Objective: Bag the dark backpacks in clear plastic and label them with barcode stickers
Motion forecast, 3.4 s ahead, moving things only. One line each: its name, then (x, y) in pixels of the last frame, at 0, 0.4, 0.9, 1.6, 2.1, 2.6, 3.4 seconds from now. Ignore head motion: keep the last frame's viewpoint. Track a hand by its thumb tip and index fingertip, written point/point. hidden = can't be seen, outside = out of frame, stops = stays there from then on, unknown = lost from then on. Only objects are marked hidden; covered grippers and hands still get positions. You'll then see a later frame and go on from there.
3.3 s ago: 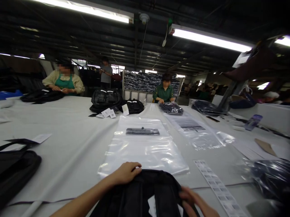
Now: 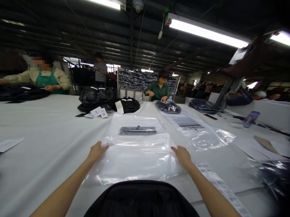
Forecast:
left hand: (108, 145)/(103, 145) (120, 169)/(118, 170) (119, 156)/(115, 162) (139, 158)/(133, 151) (138, 153)/(134, 153) (103, 156)/(99, 156) (110, 165)/(98, 172)
right hand: (174, 147)/(178, 149) (172, 167)/(171, 170) (168, 153)/(168, 157) (162, 155)/(164, 162) (163, 162)/(166, 157) (181, 163)/(185, 166) (177, 158)/(177, 155)

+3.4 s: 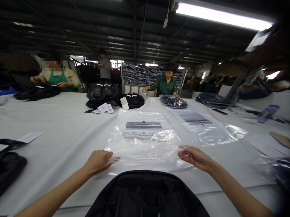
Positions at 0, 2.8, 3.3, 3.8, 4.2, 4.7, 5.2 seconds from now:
clear plastic bag: (145, 151) hidden hidden outside outside hidden hidden

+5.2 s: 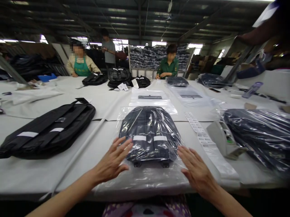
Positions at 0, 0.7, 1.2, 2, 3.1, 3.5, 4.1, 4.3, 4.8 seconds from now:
clear plastic bag: (149, 146) (148, 143) stops
left hand: (127, 170)/(130, 148) (148, 169)/(154, 158) (158, 169)/(168, 167) (160, 171)/(168, 167) (159, 172)/(168, 168) (158, 171)/(165, 166) (158, 172)/(168, 163) (157, 170)/(167, 155) (158, 168)/(165, 157)
right hand: (183, 170)/(179, 154) (164, 164)/(158, 158) (172, 169)/(166, 157) (180, 181)/(177, 172) (174, 171)/(170, 170) (171, 161)/(167, 163) (173, 177)/(167, 174) (170, 172)/(165, 170) (169, 164)/(163, 163)

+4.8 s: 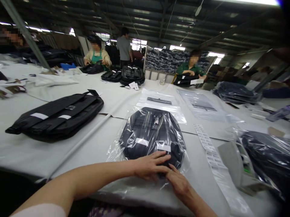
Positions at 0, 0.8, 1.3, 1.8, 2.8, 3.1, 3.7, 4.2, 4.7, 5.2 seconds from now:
clear plastic bag: (151, 147) (150, 149) (152, 140) (152, 136) (150, 138) (149, 137) (131, 120) (151, 139) (150, 135) (149, 133)
left hand: (156, 181)/(167, 171) (125, 181)/(127, 182) (132, 153)/(131, 161) (135, 147)/(132, 155) (107, 189)/(108, 147) (115, 148)/(115, 156) (118, 148)/(116, 152) (110, 141)/(110, 141) (156, 165)/(150, 162) (160, 169)/(169, 154)
right hand: (170, 180)/(163, 176) (170, 178)/(164, 171) (173, 169)/(169, 168) (170, 152)/(172, 161) stops

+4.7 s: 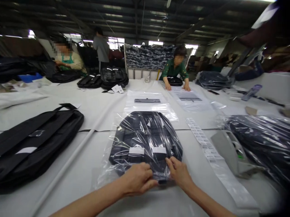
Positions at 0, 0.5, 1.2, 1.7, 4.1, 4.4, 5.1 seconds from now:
left hand: (156, 183)/(148, 180) (161, 185)/(168, 165) (161, 182)/(169, 163) unknown
right hand: (167, 160)/(170, 168) (170, 157)/(173, 166) (196, 162)/(193, 162) (185, 176)/(174, 170) (266, 175)/(265, 178) (263, 183)/(264, 189) (170, 164)/(169, 170)

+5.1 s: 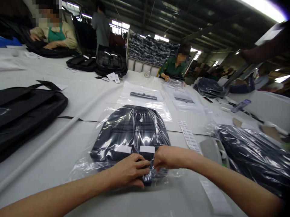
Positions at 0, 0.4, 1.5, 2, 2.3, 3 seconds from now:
left hand: (146, 190)/(151, 174) (146, 189)/(150, 172) (133, 140)/(135, 143) (118, 129)/(124, 134) (91, 172)/(90, 159) (74, 169)/(82, 161)
right hand: (159, 169)/(158, 174) (151, 162)/(154, 159) (151, 163)/(148, 162) (119, 167)/(119, 167) (118, 167)/(121, 168) (117, 163)/(122, 167)

